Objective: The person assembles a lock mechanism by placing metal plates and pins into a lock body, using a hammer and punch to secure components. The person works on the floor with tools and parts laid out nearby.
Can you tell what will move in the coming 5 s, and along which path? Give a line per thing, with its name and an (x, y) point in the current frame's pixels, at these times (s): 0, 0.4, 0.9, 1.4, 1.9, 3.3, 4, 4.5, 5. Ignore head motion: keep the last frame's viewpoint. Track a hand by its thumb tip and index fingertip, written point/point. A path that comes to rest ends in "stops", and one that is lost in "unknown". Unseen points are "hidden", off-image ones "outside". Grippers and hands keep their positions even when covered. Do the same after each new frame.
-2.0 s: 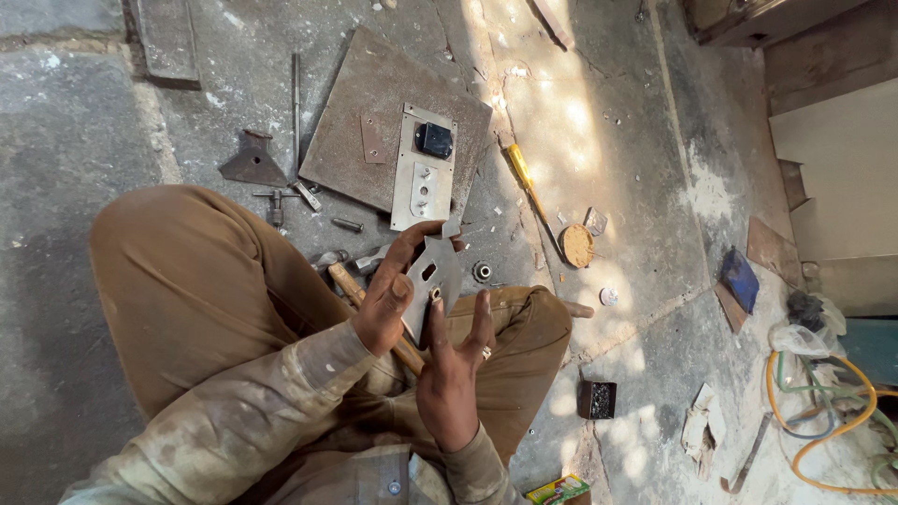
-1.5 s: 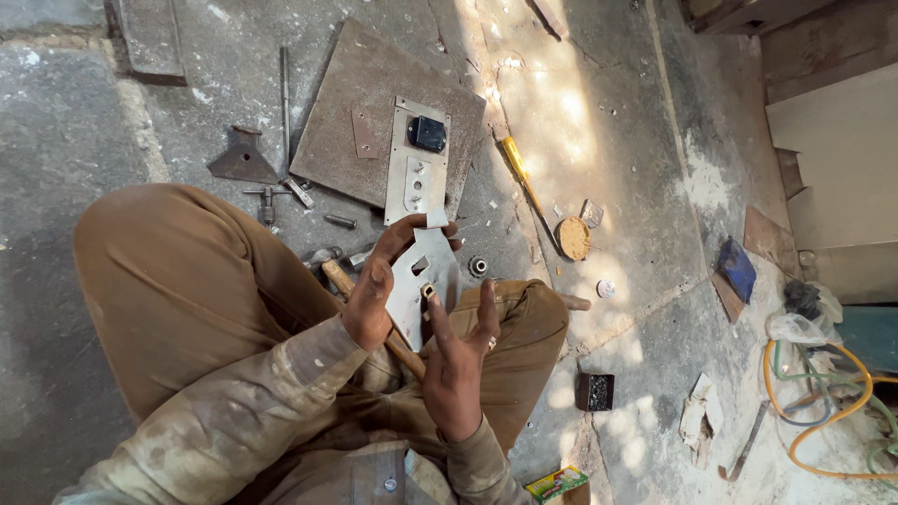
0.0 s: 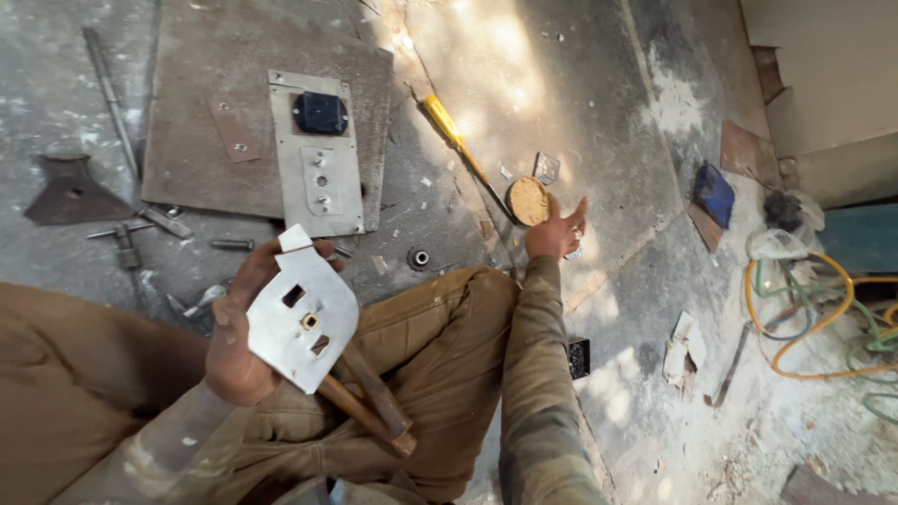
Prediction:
curved silver latch plate with brass bush: (305, 314) (323, 332) (338, 346) (336, 349) (336, 353) (300, 180) (303, 190) (311, 189) (311, 189)
small rectangular metal plate with holes: (234, 126) (234, 126) (234, 126) (234, 126) (234, 126) (234, 126) (234, 126) (224, 157) (214, 187)
left hand: (213, 304)/(299, 238) (192, 314)/(309, 265) (206, 341)/(323, 290) (203, 350)/(324, 292) (204, 349)/(329, 291) (316, 235)/(276, 153) (301, 244)/(275, 164) (259, 180)/(212, 116) (234, 208)/(187, 135)
right hand: (550, 228)/(551, 189) (381, 383)/(345, 371) (378, 403)/(331, 389) (386, 400)/(334, 383) (382, 387)/(326, 379) (527, 269)/(532, 241) (517, 321)/(530, 310) (498, 414)/(503, 406) (480, 443)/(491, 423)

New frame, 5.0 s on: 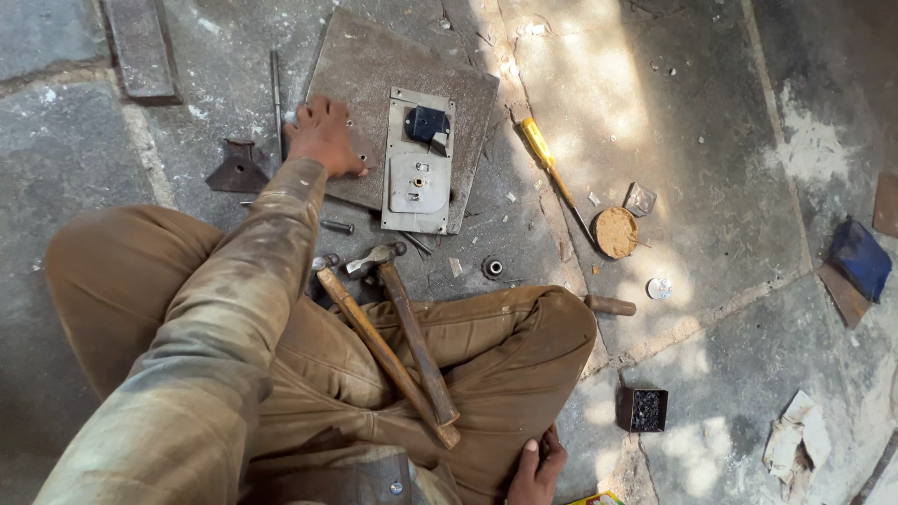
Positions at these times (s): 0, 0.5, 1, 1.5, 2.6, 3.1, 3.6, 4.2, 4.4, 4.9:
curved silver latch plate with brass bush: (420, 178) (420, 178) (420, 178) (420, 178) (420, 178) (420, 178) (412, 172) (568, 148) (561, 144) (583, 159)
lock body plate with dark block: (418, 161) (418, 161) (418, 161) (418, 161) (418, 161) (418, 161) (408, 160) (570, 141) (566, 135) (588, 148)
small rectangular metal plate with holes: (361, 151) (408, 171) (400, 168) hidden (411, 168) (523, 224) (574, 235) (643, 262) (626, 243) (598, 214)
rectangular steel block: (142, 46) (142, 46) (142, 46) (142, 46) (142, 46) (142, 46) (142, 46) (142, 46) (142, 46) outside
left hand: (366, 175)/(344, 110) (400, 201)/(406, 146) (403, 202)/(404, 147) (403, 197)/(405, 153) (410, 194)/(409, 144) (475, 235)/(477, 174) (389, 216)/(368, 201) (535, 161)/(536, 156) (531, 159)/(531, 156) (201, 21)/outside
right hand: (535, 441)/(549, 427) (507, 234)/(517, 204) (433, 149)/(443, 101) (414, 134)/(412, 81) (464, 184)/(488, 154) (510, 241)/(505, 243) (534, 242)/(530, 243) (596, 266)/(593, 266) (590, 253)/(584, 256) (584, 240)/(585, 241)

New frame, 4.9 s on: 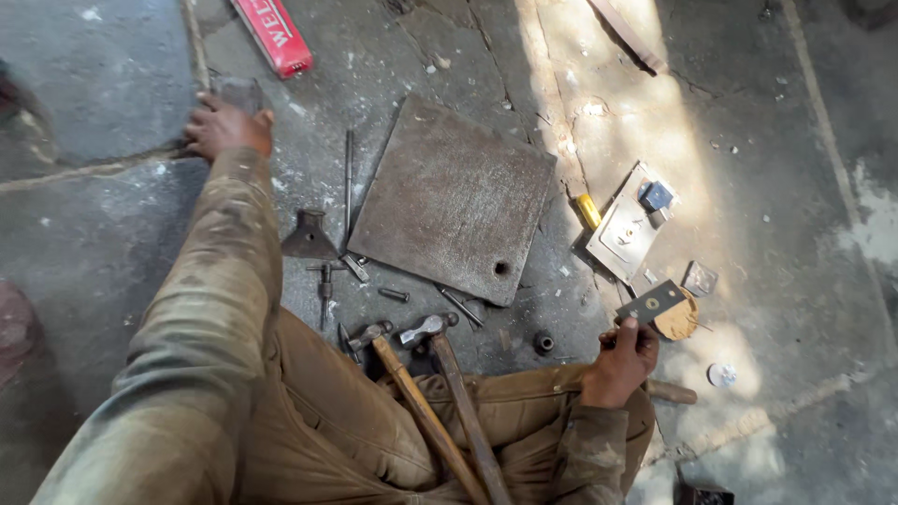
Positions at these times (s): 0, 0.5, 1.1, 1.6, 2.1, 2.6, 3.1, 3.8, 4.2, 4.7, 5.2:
small rectangular metal plate with holes: (651, 303) (644, 299) (641, 295) (615, 295) (564, 299) (458, 241) (447, 236) (443, 241) (439, 239) (440, 242) (449, 239)
rectangular steel block: (240, 101) (240, 116) (481, 236) (474, 233) stops
short steel punch: (355, 268) (355, 268) hidden hidden hidden (395, 156) (452, 195) (463, 214) stops
ball-peen hammer with dark handle: (464, 407) (464, 407) (464, 407) (464, 407) (464, 407) (464, 407) (464, 407) (464, 407) (452, 424) (459, 427) (563, 307)
left hand: (276, 117)/(197, 94) (267, 119)/(231, 125) (461, 245)/(476, 222) (360, 280)/(364, 279) (381, 277)/(393, 272) (415, 169)/(424, 158) (452, 207)/(452, 197) (460, 222)/(459, 211) (458, 219)/(459, 206) (457, 224)/(458, 213) (458, 219)/(468, 212)
right hand: (635, 324)/(636, 324) (628, 317)/(628, 319) (626, 317)/(621, 321) (607, 314)/(605, 314) (565, 323)/(563, 321) (463, 259)/(460, 261) (453, 257)/(449, 261) (462, 316)/(468, 320) (435, 425)/(453, 355) (444, 422)/(441, 398) (550, 357)/(593, 308)

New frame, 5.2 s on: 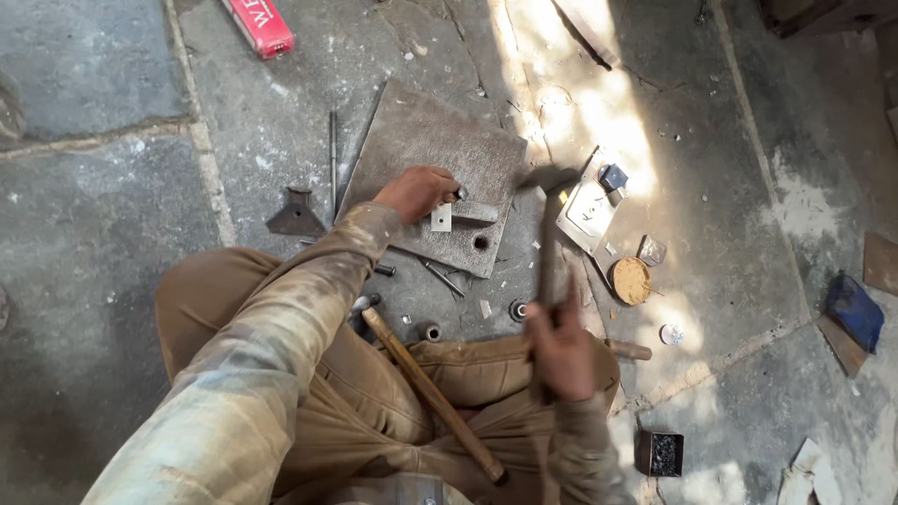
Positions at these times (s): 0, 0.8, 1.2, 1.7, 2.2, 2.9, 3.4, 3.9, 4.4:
ball-peen hammer with dark handle: (546, 274) (521, 318) (513, 327) (743, 291) (513, 300) (506, 330) (752, 317) (522, 306) (501, 337)
left hand: (452, 196)/(460, 190) (455, 186)/(453, 178) (458, 189)/(456, 180) (448, 185)/(450, 180) (450, 192)/(454, 185) (453, 187)/(452, 176) (443, 179)/(452, 174) (448, 193)/(455, 186) (456, 187)/(452, 175)
right hand: (536, 315)/(572, 273) (502, 336)/(537, 293) (498, 351)/(532, 306) (646, 311)/(636, 301) (497, 323)/(529, 277) (491, 354)/(523, 309) (689, 287)/(737, 252) (505, 326)/(541, 282) (485, 357)/(514, 314)

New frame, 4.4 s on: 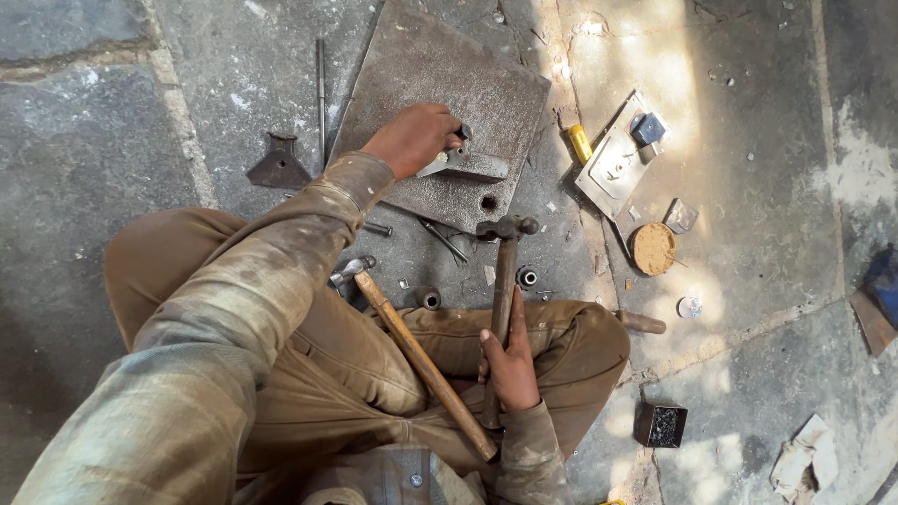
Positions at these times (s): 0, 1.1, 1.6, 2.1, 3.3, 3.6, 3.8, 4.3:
ball-peen hammer with dark handle: (502, 311) (512, 224) (507, 311) (503, 312) (508, 301) stops
right hand: (484, 333)/(518, 288) (503, 258)/(536, 201) (488, 335)/(525, 288) (485, 338)/(522, 290) (491, 323)/(527, 278) (485, 325)/(519, 280) stops

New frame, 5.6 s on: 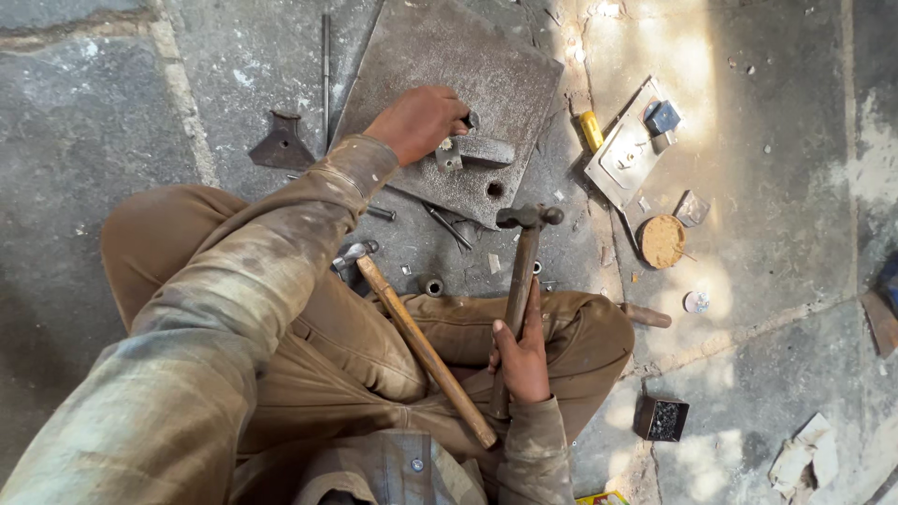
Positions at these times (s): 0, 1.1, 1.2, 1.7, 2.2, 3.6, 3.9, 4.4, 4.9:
ball-peen hammer with dark handle: (516, 300) (521, 228) (526, 240) (504, 292) (581, 239) (509, 292) (519, 278) (502, 201) (509, 278)
right hand: (496, 324)/(537, 279) (499, 253)/(539, 207) (503, 277)/(545, 227) (483, 318)/(523, 273) (561, 290)/(563, 286) (490, 321)/(530, 271) (506, 315)/(544, 266) (501, 244)/(531, 195) (490, 308)/(528, 257)

